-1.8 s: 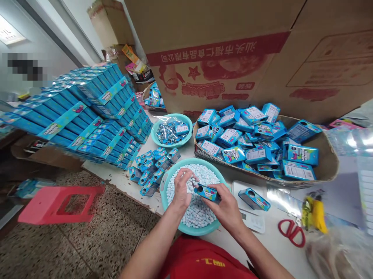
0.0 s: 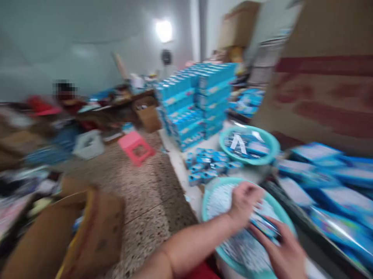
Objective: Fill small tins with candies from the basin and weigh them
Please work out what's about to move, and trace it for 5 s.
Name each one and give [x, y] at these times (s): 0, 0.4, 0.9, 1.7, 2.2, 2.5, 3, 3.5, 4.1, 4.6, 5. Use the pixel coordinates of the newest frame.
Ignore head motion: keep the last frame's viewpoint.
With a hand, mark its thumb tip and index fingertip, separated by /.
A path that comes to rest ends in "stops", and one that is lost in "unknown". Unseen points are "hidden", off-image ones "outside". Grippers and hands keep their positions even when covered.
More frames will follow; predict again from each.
small blue candy tin: [263, 226] [275, 230] [275, 232] [277, 229] [281, 233] [279, 231] [275, 228] [336, 277] [317, 277] [274, 238] [270, 236]
left hand: [242, 178]/[245, 180] [274, 193]/[272, 200] [280, 197]/[275, 202] [283, 201]/[280, 209] [290, 204]/[281, 205] [288, 203]/[280, 203] [279, 206]/[285, 213] [265, 217]/[263, 213] [259, 200]/[254, 205] [280, 200]/[270, 205] [284, 201]/[270, 204]
right hand: [253, 222]/[258, 216] [265, 227]/[273, 221] [266, 229]/[272, 222] [270, 229]/[278, 224] [272, 230]/[280, 225] [272, 231]/[281, 226] [267, 228]/[275, 223] outside/[340, 272] [312, 278]/[324, 274] [268, 241]/[276, 233] [266, 239]/[274, 230]

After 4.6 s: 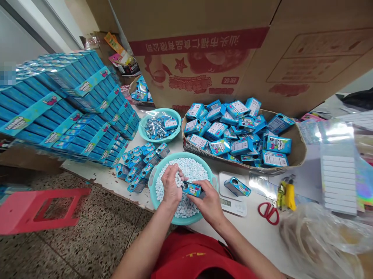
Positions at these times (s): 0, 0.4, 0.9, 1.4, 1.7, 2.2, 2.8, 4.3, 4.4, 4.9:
small blue candy tin: [192, 188] [189, 188] [239, 227] [237, 226] [237, 226] [236, 225] [237, 228] [241, 186] [239, 183] [239, 183]
small blue candy tin: [237, 187] [237, 187] [237, 187] [237, 187] [237, 187] [241, 183] [240, 184] [120, 179] stops
left hand: [179, 163]/[178, 170] [181, 162]/[179, 169] [182, 167]/[179, 173] [184, 164]/[183, 166] [209, 172]/[205, 174] [242, 178]/[238, 176] [238, 185]/[236, 178] [135, 176]/[136, 181] [154, 173]/[153, 176] [221, 183]/[216, 183]
right hand: [190, 194]/[191, 185] [190, 193]/[190, 183] [241, 232]/[243, 222] [240, 231]/[242, 224] [240, 230]/[243, 223] [240, 229]/[243, 222] [238, 231]/[241, 225] [244, 190]/[250, 182] [255, 193]/[258, 187] [266, 216]/[266, 212]

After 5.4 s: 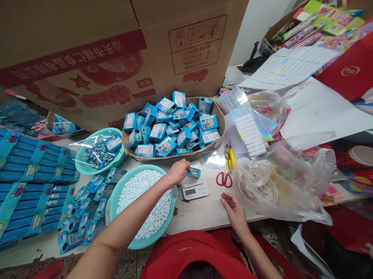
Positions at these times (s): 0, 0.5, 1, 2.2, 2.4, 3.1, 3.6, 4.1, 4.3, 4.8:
small blue candy tin: [194, 173] [194, 173] [194, 173] [167, 182] [166, 182] [162, 186] [171, 181] [193, 175] stops
left hand: [184, 170]/[189, 171] [184, 167]/[189, 166] [150, 187]/[152, 189] [137, 178]/[148, 175] [140, 181]/[145, 179] [139, 185]/[141, 182] [140, 186]/[141, 182] [140, 193]/[142, 190] [143, 191]/[145, 189] [164, 177]/[162, 169]
right hand: [221, 198]/[222, 194] [220, 197]/[221, 193] [217, 198]/[219, 195] [165, 189]/[164, 180] [162, 189]/[163, 180] [160, 192]/[162, 182] [170, 186]/[174, 175] [193, 181]/[198, 170] [204, 185]/[208, 176] [218, 200]/[220, 196]

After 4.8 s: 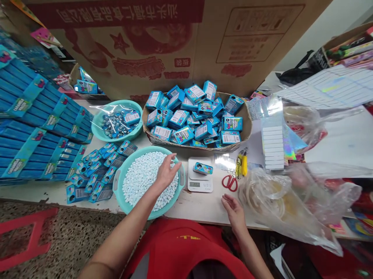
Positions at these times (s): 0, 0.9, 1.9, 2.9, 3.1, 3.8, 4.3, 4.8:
small blue candy tin: [203, 168] [200, 182] [191, 179] [203, 169] [203, 169] [203, 169] [203, 169] [202, 179]
left hand: [179, 162]/[177, 155] [187, 165]/[194, 163] [185, 175]/[189, 169] [158, 166]/[157, 162] [157, 167]/[158, 164] [171, 172]/[173, 164] [203, 174]/[208, 168] [153, 182]/[155, 177]
right hand: [222, 199]/[224, 196] [201, 186]/[203, 178] [189, 184]/[193, 176] [214, 185]/[219, 177] [221, 197]/[225, 192] [220, 219]/[223, 213] [223, 201]/[224, 194] [200, 189]/[202, 181]

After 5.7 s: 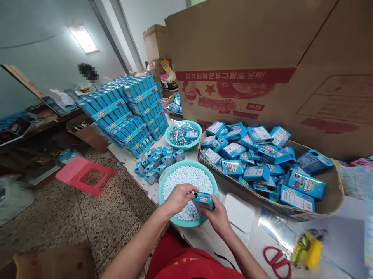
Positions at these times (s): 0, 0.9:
small blue candy tin: [203, 199] [180, 191]
left hand: [193, 195]/[200, 193] [177, 194]/[177, 185]
right hand: [201, 207]/[203, 200] [205, 199]/[212, 189]

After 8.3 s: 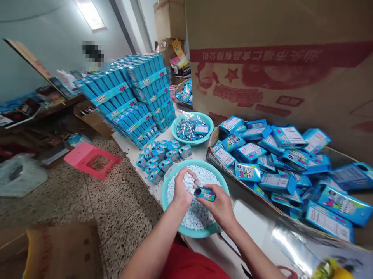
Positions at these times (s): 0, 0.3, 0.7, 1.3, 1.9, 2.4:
small blue candy tin: [205, 194] [201, 191] [202, 189] [202, 190] [209, 194] [256, 216]
left hand: [187, 167]/[189, 174] [188, 166]/[191, 172] [189, 163]/[192, 172] [193, 165]/[194, 172] [210, 174]/[206, 179] [204, 187]/[202, 181]
right hand: [198, 195]/[203, 188] [195, 193]/[200, 184] [195, 194]/[201, 185] [196, 193]/[201, 185] [203, 195]/[207, 190] [250, 216]/[261, 215]

